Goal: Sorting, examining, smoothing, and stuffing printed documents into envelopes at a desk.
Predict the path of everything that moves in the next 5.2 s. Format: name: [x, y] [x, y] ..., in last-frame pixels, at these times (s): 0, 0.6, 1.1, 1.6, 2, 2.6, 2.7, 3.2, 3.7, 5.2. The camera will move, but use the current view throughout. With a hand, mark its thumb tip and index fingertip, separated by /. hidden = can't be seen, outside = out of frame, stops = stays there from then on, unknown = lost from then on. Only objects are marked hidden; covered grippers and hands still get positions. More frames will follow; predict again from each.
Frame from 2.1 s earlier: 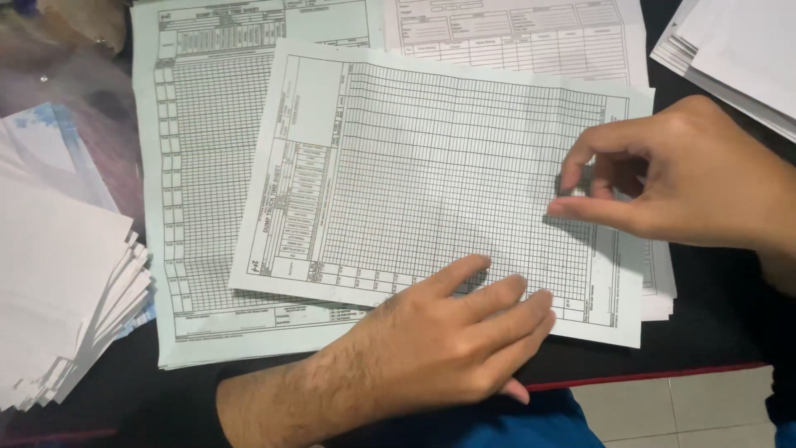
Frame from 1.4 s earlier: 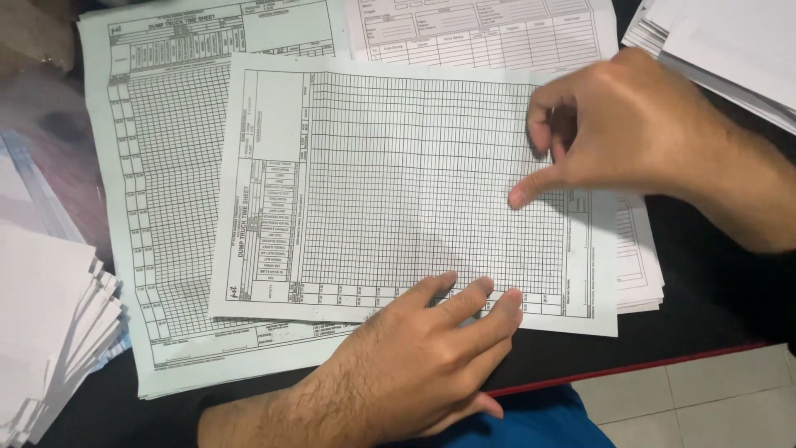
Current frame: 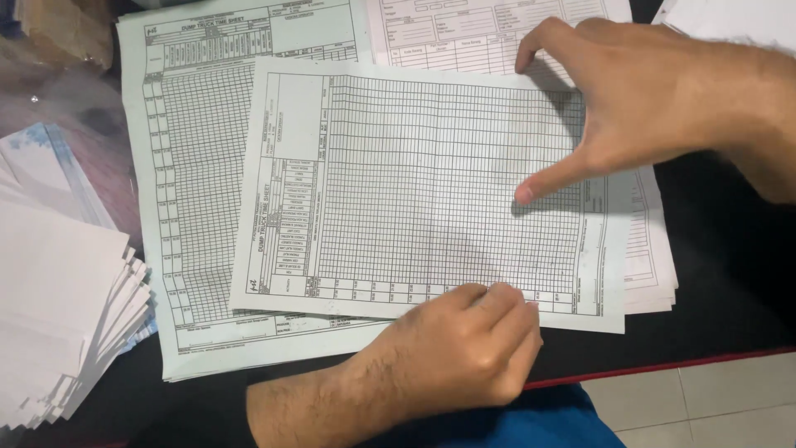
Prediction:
left hand: [524, 310]/[506, 334] [524, 319]/[524, 220] [522, 301]/[530, 221] [538, 387]/[494, 304] [490, 320]/[474, 288] [480, 379]/[434, 282] [469, 378]/[421, 284] [396, 382]/[327, 312] [400, 379]/[330, 312] [407, 364]/[334, 308]
right hand: [523, 202]/[528, 63] [541, 175]/[535, 43] [528, 193]/[533, 49] [529, 115]/[539, 50] [528, 107]/[539, 60] [424, 248]/[375, 212] [420, 246]/[370, 216] [401, 296]/[326, 261] [359, 269]/[299, 208] [479, 155]/[453, 85]

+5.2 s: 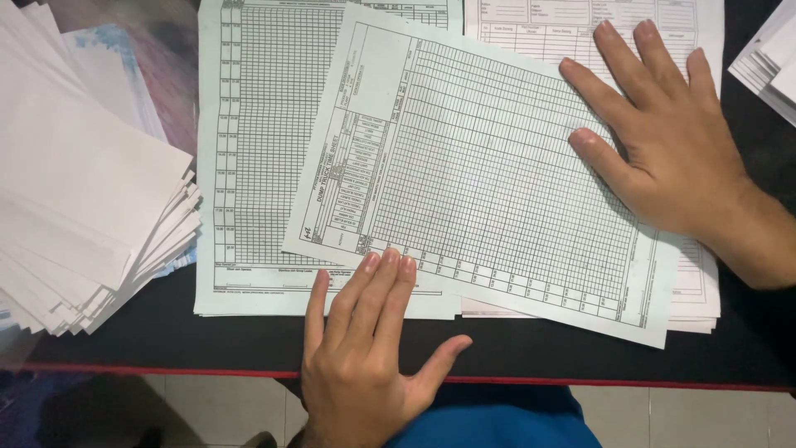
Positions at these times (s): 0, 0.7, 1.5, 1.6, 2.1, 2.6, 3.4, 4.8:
pale green printed time sheet: [498, 174] [498, 174] [498, 174] [498, 174] [522, 180] [473, 155] [333, 150] [337, 149]
left hand: [471, 332]/[411, 264] [470, 329]/[413, 263] [471, 332]/[410, 263] [470, 337]/[407, 262] [466, 336]/[402, 273] [518, 399]/[506, 388] [302, 336]/[317, 330] [362, 289]/[329, 227]
right hand: [579, 140]/[566, 65] [539, 288]/[513, 160] [613, 257]/[624, 110] [627, 230]/[629, 108] [622, 105]/[641, 87] [642, 169]/[644, 135] [505, 227]/[477, 160] [338, 211]/[285, 130]

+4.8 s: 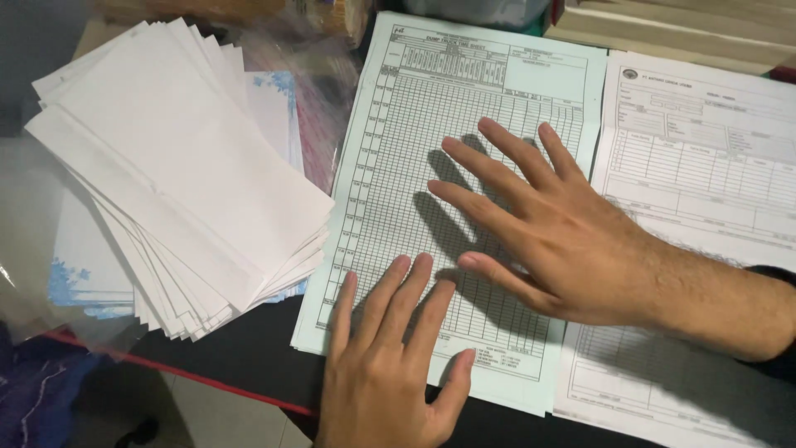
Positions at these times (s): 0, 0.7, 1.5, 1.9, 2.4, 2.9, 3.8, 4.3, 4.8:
left hand: [470, 347]/[450, 281] [461, 336]/[445, 272] [459, 336]/[440, 285] [461, 338]/[441, 282] [462, 341]/[434, 274] [462, 342]/[433, 276] [459, 344]/[428, 277] [401, 353]/[423, 275] [381, 309]/[439, 106]
right hand: [463, 268]/[432, 186] [459, 256]/[417, 129] [459, 237]/[441, 82] [438, 234]/[438, 115] [447, 255]/[443, 112] [465, 301]/[449, 105] [501, 300]/[494, 112] [519, 302]/[502, 115] [517, 305]/[471, 133]

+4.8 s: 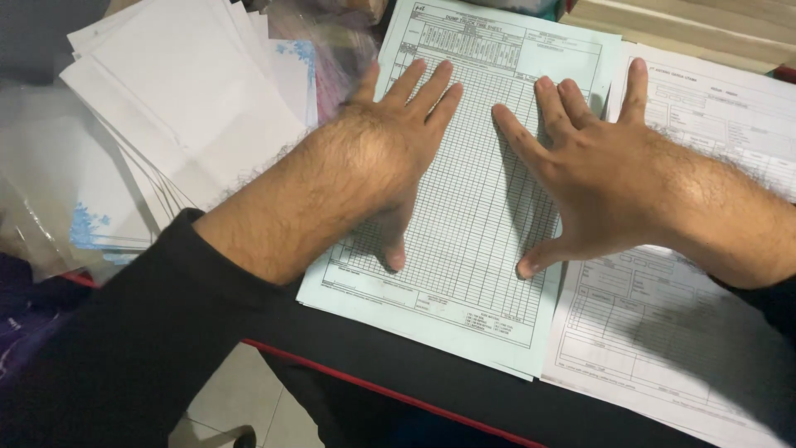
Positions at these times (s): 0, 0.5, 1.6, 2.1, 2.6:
left hand: [395, 273]/[463, 82] [383, 264]/[454, 74] [406, 239]/[466, 76] [585, 331]/[636, 203] [626, 423]/[716, 353]
right hand: [522, 282]/[492, 110] [522, 293]/[501, 113] [787, 215]/[740, 143] outside unknown

